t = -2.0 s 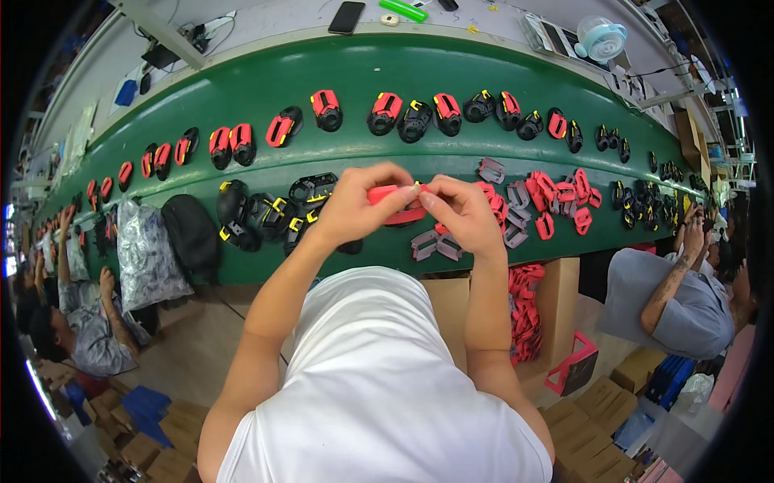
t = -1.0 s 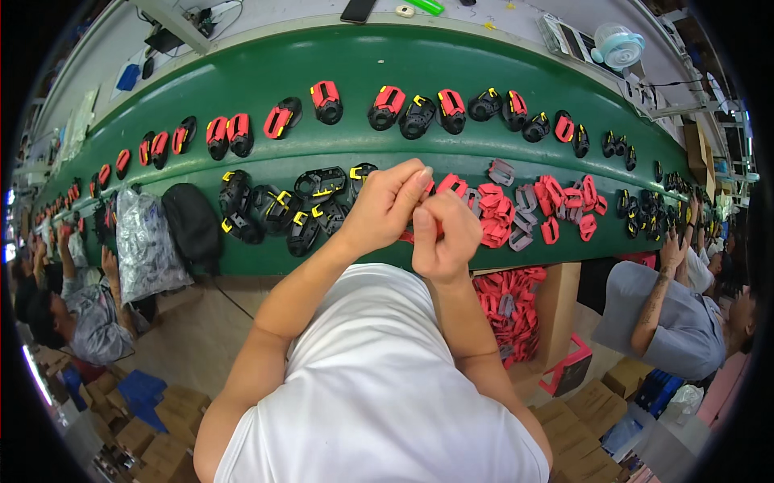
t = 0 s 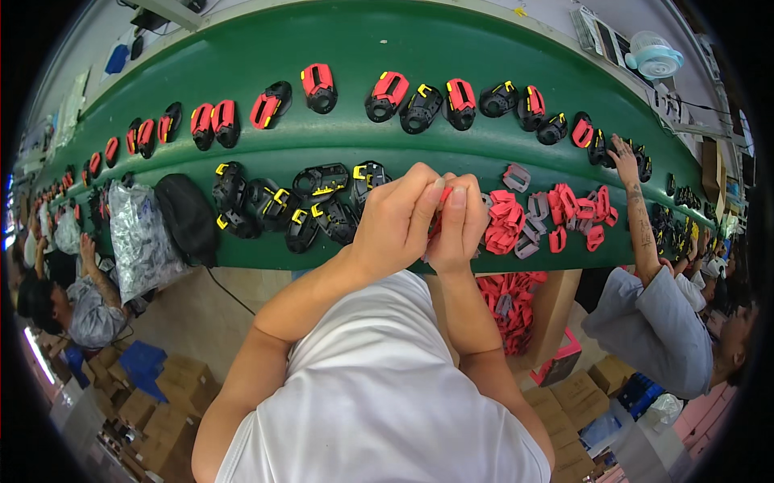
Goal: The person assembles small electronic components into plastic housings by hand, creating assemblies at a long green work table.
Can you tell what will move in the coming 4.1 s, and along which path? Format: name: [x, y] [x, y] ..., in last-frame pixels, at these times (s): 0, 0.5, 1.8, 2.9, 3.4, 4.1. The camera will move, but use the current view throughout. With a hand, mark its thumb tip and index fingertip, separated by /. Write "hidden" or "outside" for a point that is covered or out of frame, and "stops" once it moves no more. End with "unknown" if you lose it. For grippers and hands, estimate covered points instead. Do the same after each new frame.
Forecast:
red slotted plastic cover: [440, 208] [428, 179] [421, 176] [396, 181] [436, 171] [406, 283]
black oval housing with yellow clip: [421, 109] [421, 109] [421, 109] [421, 109] [394, 103] [416, 227]
left hand: [440, 184]/[437, 196] [429, 143]/[423, 159] [415, 156]/[416, 165] [390, 133]/[395, 140] [408, 122]/[377, 94] [410, 290]/[412, 261]
right hand: [462, 188]/[446, 201] [438, 172]/[434, 186] [434, 166]/[428, 182] [419, 149]/[404, 168] [465, 157]/[458, 152] [431, 267]/[440, 244]

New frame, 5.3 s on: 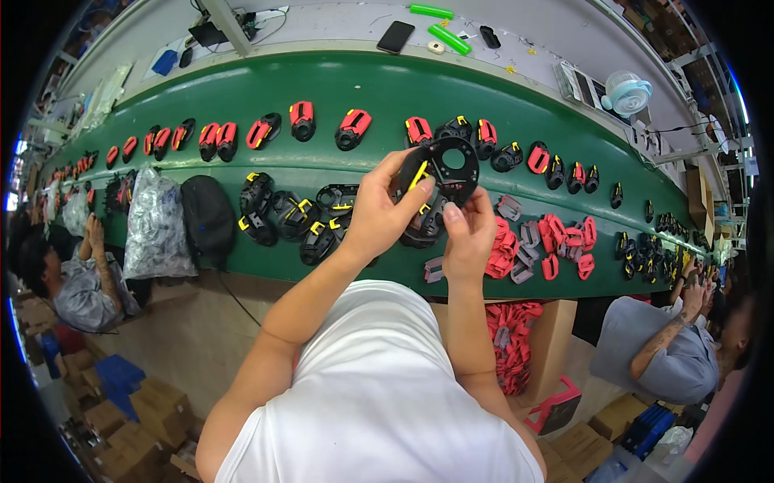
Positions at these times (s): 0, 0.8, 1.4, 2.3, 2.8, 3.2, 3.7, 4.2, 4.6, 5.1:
red slotted plastic cover: hidden hidden hidden hidden hidden [356, 125] [338, 142] stops
black oval housing with yellow clip: [435, 184] [427, 189] [431, 178] [411, 171] [379, 106] [363, 119] [343, 138] stops
red slotted plastic cover: hidden hidden hidden hidden hidden [457, 199] [468, 179] [428, 226] [430, 240] [430, 243]
left hand: [434, 181]/[431, 166] [410, 157]/[427, 162] [413, 157]/[427, 155] [391, 150]/[409, 151] [391, 112]/[368, 110] [384, 151]/[374, 139] [418, 184]/[418, 180] [434, 189]/[431, 199] [435, 204]/[429, 224] [439, 221]/[429, 244]
right hand: [448, 207]/[459, 181] [446, 199]/[446, 185] [438, 190]/[440, 175] [417, 191]/[425, 179] [425, 173]/[438, 159] [465, 207]/[474, 196] [475, 182]/[475, 180] [442, 197]/[438, 207] [441, 217]/[438, 223] [433, 252]/[433, 255]

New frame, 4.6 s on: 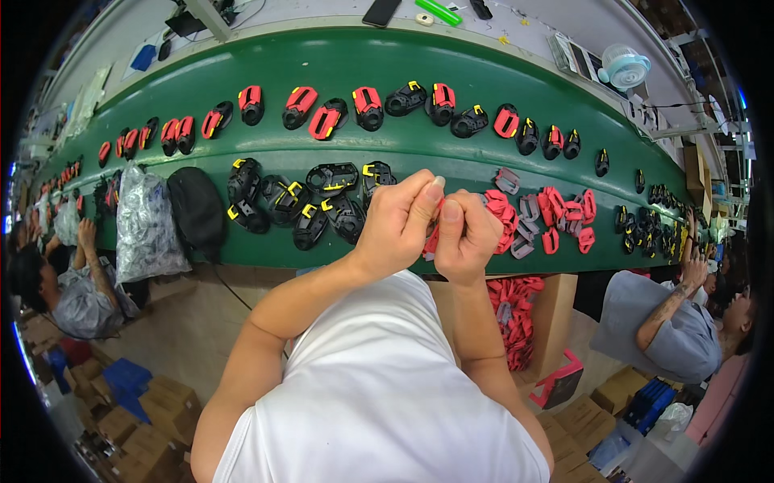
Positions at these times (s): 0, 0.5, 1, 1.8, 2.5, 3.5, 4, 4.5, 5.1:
red slotted plastic cover: [435, 227] [435, 231] [435, 235] [425, 204] [429, 144] [408, 122] [423, 113] [434, 162] [422, 202]
black oval housing with yellow clip: [405, 98] [405, 98] [405, 98] [405, 98] [405, 98] [405, 98] [386, 65] [417, 159] [416, 208]
left hand: [439, 185]/[433, 208] [445, 205]/[434, 232] [431, 210]/[430, 219] [420, 174]/[420, 185] [423, 125]/[421, 139] [409, 90]/[404, 107] [395, 77]/[375, 65] [414, 131]/[425, 137] [427, 195]/[422, 179]
right hand: [447, 200]/[444, 207] [440, 243]/[440, 246] [460, 218]/[443, 226] [451, 184]/[431, 200] [438, 134]/[432, 151] [416, 105]/[414, 109] [436, 107]/[438, 103] [452, 148]/[459, 138] [437, 194]/[436, 175]

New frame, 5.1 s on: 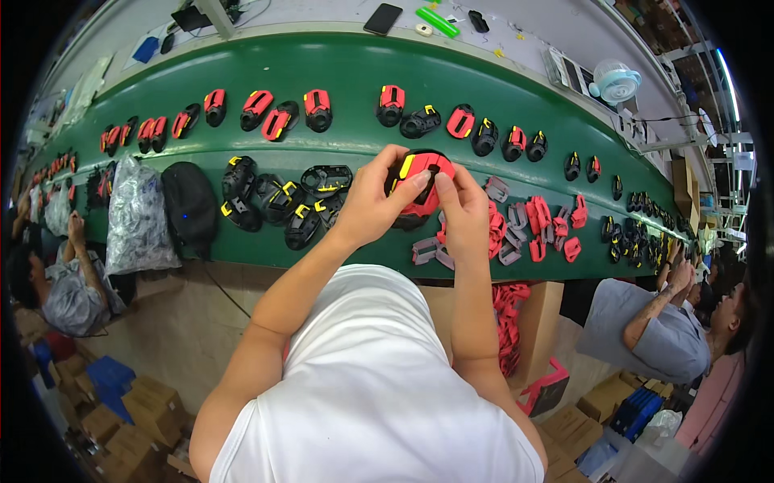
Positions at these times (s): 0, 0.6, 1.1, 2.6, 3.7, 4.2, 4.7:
red slotted plastic cover: [422, 185] [439, 197] hidden hidden [369, 141] [325, 89] [306, 105]
black oval housing with yellow clip: [417, 188] [426, 196] [420, 187] [436, 195] [362, 156] [320, 94] [303, 112]
red slotted plastic cover: hidden hidden hidden hidden hidden [471, 183] [458, 159]
left hand: [428, 176]/[423, 164] [441, 196]/[428, 175] [425, 153]/[432, 148] [420, 165]/[411, 155] [369, 125]/[375, 128] [321, 85]/[314, 82] [403, 132]/[407, 136]
right hand: [437, 178]/[435, 162] [447, 206]/[447, 186] [430, 229]/[422, 225] [439, 197]/[450, 188] [384, 174]/[381, 136] [469, 186]/[474, 167] [449, 167]/[468, 136]

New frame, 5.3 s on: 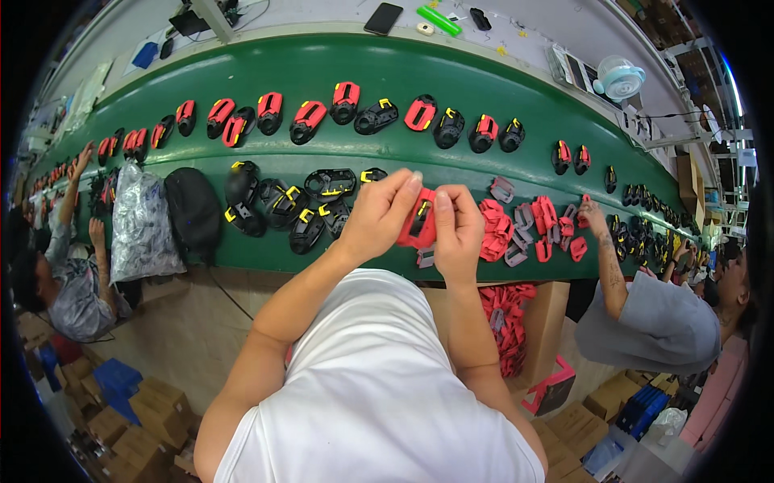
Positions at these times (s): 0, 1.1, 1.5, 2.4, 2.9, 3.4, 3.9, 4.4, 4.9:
red slotted plastic cover: [420, 219] [451, 254] [451, 250] [446, 258] [447, 256] [441, 234] [402, 164] [409, 166] [428, 228]
black oval housing with yellow clip: [376, 117] [376, 117] [376, 117] [376, 117] [376, 117] [376, 117] [334, 98] [359, 125] [405, 200]
left hand: [421, 181]/[415, 199] [447, 223]/[441, 244] [452, 224]/[446, 237] [446, 235]/[443, 244] [450, 230]/[447, 241] [442, 205]/[438, 222] [373, 103]/[357, 85] [373, 111]/[351, 104] [406, 206]/[410, 182]
right hand: [439, 195]/[433, 201] [476, 229]/[457, 244] [474, 228]/[457, 243] [471, 237]/[451, 249] [468, 238]/[452, 251] [464, 214]/[447, 230] [415, 160]/[413, 161] [425, 161]/[423, 156] [448, 227]/[447, 203]

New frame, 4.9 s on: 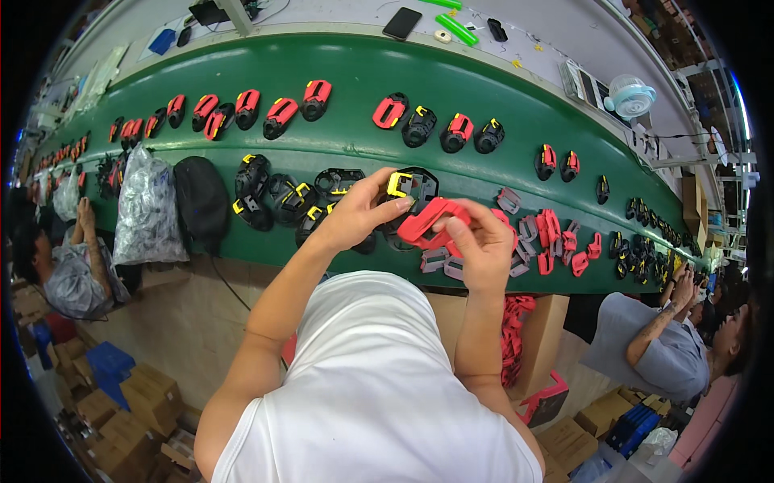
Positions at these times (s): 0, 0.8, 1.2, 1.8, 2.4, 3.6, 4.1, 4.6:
red slotted plastic cover: [433, 223] [423, 223] [451, 237] hidden hidden hidden hidden hidden
black oval housing with yellow clip: [411, 199] [405, 238] [450, 256] [447, 223] [449, 221] [483, 210] [468, 183] [454, 189]
left hand: [413, 202]/[418, 180] [431, 220]/[419, 201] [455, 228]/[444, 210] [440, 190]/[448, 178] [433, 177]/[443, 176] [454, 202]/[455, 170] [436, 149]/[432, 146] [440, 155]/[426, 152]
right hand: [452, 223]/[453, 201] [439, 220]/[437, 201] [459, 248]/[455, 227] [447, 252]/[444, 230] [450, 227]/[464, 210] [463, 210]/[485, 207] [461, 188]/[483, 185] [449, 185]/[470, 183]

